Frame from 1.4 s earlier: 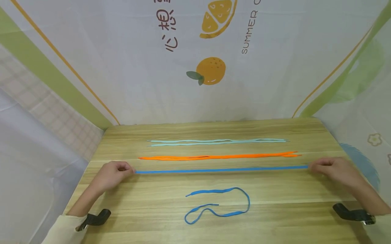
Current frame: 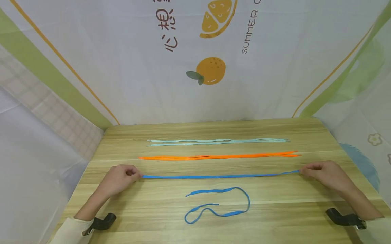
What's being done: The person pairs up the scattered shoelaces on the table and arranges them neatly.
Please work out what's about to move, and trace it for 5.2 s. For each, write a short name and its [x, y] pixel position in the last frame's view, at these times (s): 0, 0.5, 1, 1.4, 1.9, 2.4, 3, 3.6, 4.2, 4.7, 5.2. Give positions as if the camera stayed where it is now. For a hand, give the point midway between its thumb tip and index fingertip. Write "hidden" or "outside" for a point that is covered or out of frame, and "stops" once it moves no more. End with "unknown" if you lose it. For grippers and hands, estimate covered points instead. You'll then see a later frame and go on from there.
blue shoelace: [232, 213] [232, 213] [232, 213] [232, 213] [232, 213] [232, 213] [231, 214] [226, 215] [229, 215] [227, 221] [225, 220]
left hand: [139, 177] [138, 177] [134, 176] [138, 174] [164, 179] [185, 190] [191, 194] [191, 194] [188, 191] [179, 192] [164, 190]
right hand: [299, 169] [300, 170] [304, 169] [299, 169] [268, 177] [234, 195] [214, 204] [210, 207] [219, 203] [237, 194] [264, 187]

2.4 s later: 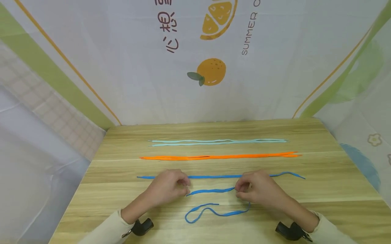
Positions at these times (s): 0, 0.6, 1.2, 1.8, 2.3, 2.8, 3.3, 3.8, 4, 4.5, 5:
blue shoelace: [232, 213] [231, 214] [227, 215] [230, 215] [227, 220] [225, 220] [227, 201] [226, 175] stops
left hand: [186, 189] [192, 193] [192, 193] [188, 191] [180, 192] [164, 189] [142, 184] [128, 180] [128, 180] [131, 180] [133, 179]
right hand: [234, 194] [214, 203] [211, 206] [219, 203] [238, 194] [264, 187] [294, 178] [318, 173] [319, 174] [315, 173] [310, 174]

